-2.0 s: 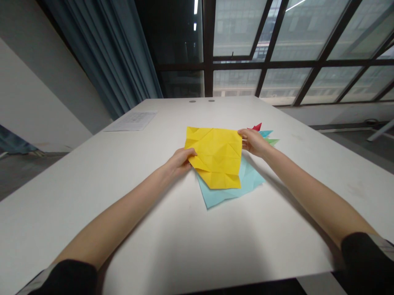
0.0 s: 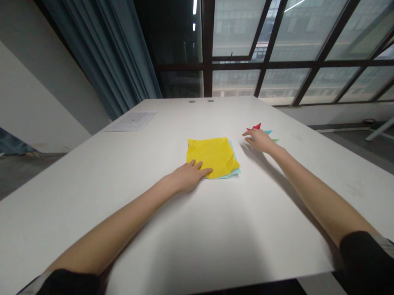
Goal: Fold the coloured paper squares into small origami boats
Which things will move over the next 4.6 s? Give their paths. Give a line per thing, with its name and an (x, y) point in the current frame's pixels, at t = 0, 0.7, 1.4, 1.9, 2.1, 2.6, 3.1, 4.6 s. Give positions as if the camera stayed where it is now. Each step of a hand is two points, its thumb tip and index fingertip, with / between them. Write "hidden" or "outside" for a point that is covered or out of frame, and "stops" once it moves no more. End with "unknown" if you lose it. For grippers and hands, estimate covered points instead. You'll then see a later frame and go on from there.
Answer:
yellow creased paper square: (212, 157) (209, 153) (212, 166) stops
light blue creased paper square: (230, 175) (227, 171) (201, 180) stops
green origami paper: (275, 141) (252, 141) hidden (222, 160) (221, 160) (211, 151) (209, 144) (221, 154)
left hand: (203, 176)/(212, 171) (207, 175)/(208, 171) (215, 172)/(212, 168) (213, 159)/(211, 147) (212, 164)/(215, 154) (207, 148)/(205, 154) (202, 145)/(202, 148) (212, 149)/(207, 145)
right hand: (245, 139)/(242, 136) (255, 138)/(250, 137) (236, 140)/(233, 137) (221, 157)/(221, 149) (223, 147)/(225, 140) (216, 164)/(217, 133) (218, 149)/(219, 150) (227, 149)/(216, 148)

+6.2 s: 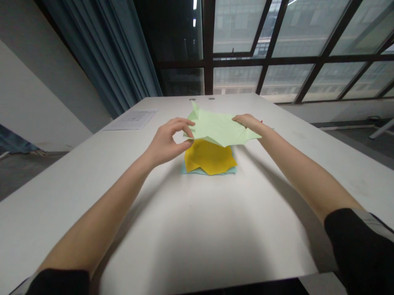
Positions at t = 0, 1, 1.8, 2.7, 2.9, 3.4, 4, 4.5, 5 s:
green origami paper: (219, 129) (215, 149) (214, 148) (203, 151) stops
blue origami paper: (256, 122) (256, 122) (256, 122) (252, 130) (253, 130) (221, 127) (213, 130) (214, 127) (207, 124)
left hand: (191, 142)/(192, 140) (192, 170)/(195, 163) (189, 169)/(191, 167) (199, 167)/(211, 160) (199, 167)/(211, 158) (206, 147)/(207, 138) (210, 143)/(210, 138) (213, 143)/(212, 150) (207, 135)/(206, 142)
right hand: (231, 121)/(231, 120) (226, 137)/(226, 137) (231, 137)/(230, 137) (254, 129)/(253, 127) (260, 131)/(257, 131) (230, 132)/(227, 133) (215, 136)/(217, 141) (215, 124)/(218, 124) (217, 144)/(218, 140)

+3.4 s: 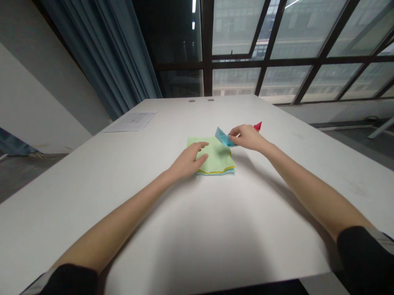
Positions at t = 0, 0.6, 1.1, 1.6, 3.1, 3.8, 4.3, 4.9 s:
blue origami paper: (225, 138) (218, 155) (219, 156) (211, 147) (211, 149) (214, 153) (216, 152) (214, 140)
left hand: (207, 155)/(209, 146) (212, 152)/(212, 146) (215, 152)/(213, 159) (208, 144)/(208, 150) (205, 139)/(205, 144) (206, 136)/(206, 146) (214, 152)/(212, 147) (205, 146)/(202, 140)
right hand: (232, 139)/(229, 140) (217, 145)/(219, 150) (218, 133)/(220, 132) (219, 152)/(220, 149) (219, 137)/(221, 137) (224, 150)/(213, 151) (223, 146)/(217, 144) (230, 135)/(228, 133)

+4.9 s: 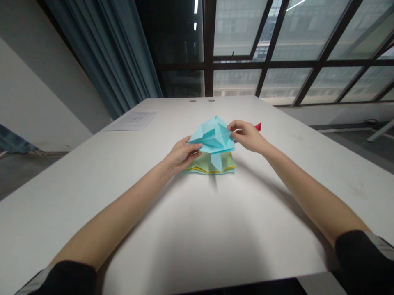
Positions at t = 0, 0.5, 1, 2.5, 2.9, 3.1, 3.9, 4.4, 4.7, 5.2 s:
blue origami paper: (213, 139) (211, 145) (206, 137) (215, 145) (216, 143) (216, 138) (206, 148) (211, 153) stops
left hand: (204, 145)/(201, 140) (199, 143)/(199, 143) (189, 137)/(191, 141) (206, 154)/(206, 152) (206, 155)/(207, 154) (201, 150)/(202, 151) (189, 141)/(183, 131) (195, 157)/(200, 153) (204, 172)/(208, 159) (211, 177)/(207, 160)
right hand: (229, 135)/(227, 133) (220, 141)/(222, 142) (229, 142)/(232, 141) (232, 141)/(221, 132) (234, 139)/(224, 130) (238, 139)/(227, 130) (230, 148)/(223, 140) (225, 166)/(224, 151) (226, 168)/(226, 151) (246, 135)/(250, 124)

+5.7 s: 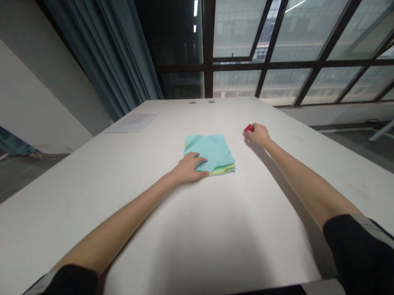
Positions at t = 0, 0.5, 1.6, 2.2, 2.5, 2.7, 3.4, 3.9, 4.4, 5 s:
red origami paper: (249, 129) (223, 125) (216, 148) (221, 146) (212, 141) (212, 142) (204, 138) (209, 141) (215, 146) (215, 145)
left hand: (209, 174)/(207, 161) (210, 170)/(206, 161) (213, 157)/(209, 149) (215, 150)/(210, 161) (206, 144)/(206, 154) (207, 144)/(206, 154) (190, 137)/(194, 143) (198, 137)/(199, 144) (212, 145)/(211, 147) (210, 158)/(212, 150)
right hand: (249, 131)/(250, 131) (227, 131)/(230, 136) (219, 138)/(222, 140) (216, 139)/(217, 140) (215, 155)/(212, 138) (217, 154)/(217, 148) (221, 155)/(220, 156) (219, 144)/(222, 146) (217, 154)/(210, 145) (223, 147)/(219, 141)

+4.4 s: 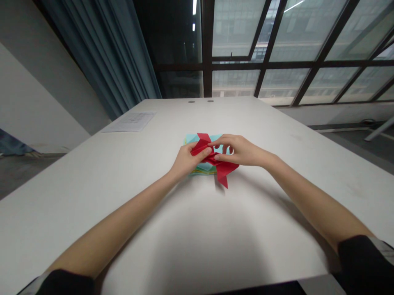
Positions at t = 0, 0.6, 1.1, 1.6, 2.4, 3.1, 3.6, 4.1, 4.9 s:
red origami paper: (213, 157) (213, 152) (210, 143) (206, 142) (219, 144) (216, 146) (209, 144) (209, 154) (210, 154)
left hand: (210, 148)/(209, 150) (208, 162)/(210, 154) (198, 147)/(196, 135) (191, 146)/(188, 138) (206, 153)/(199, 138) (192, 143)/(191, 144) (183, 133)/(180, 132) (188, 155)/(192, 147) (206, 162)/(202, 155)
right hand: (216, 158)/(208, 149) (222, 151)/(217, 144) (223, 139)/(222, 140) (226, 140)/(226, 142) (227, 136)/(224, 139) (231, 136)/(230, 139) (231, 138)/(231, 140) (228, 155)/(223, 146) (220, 162)/(218, 151)

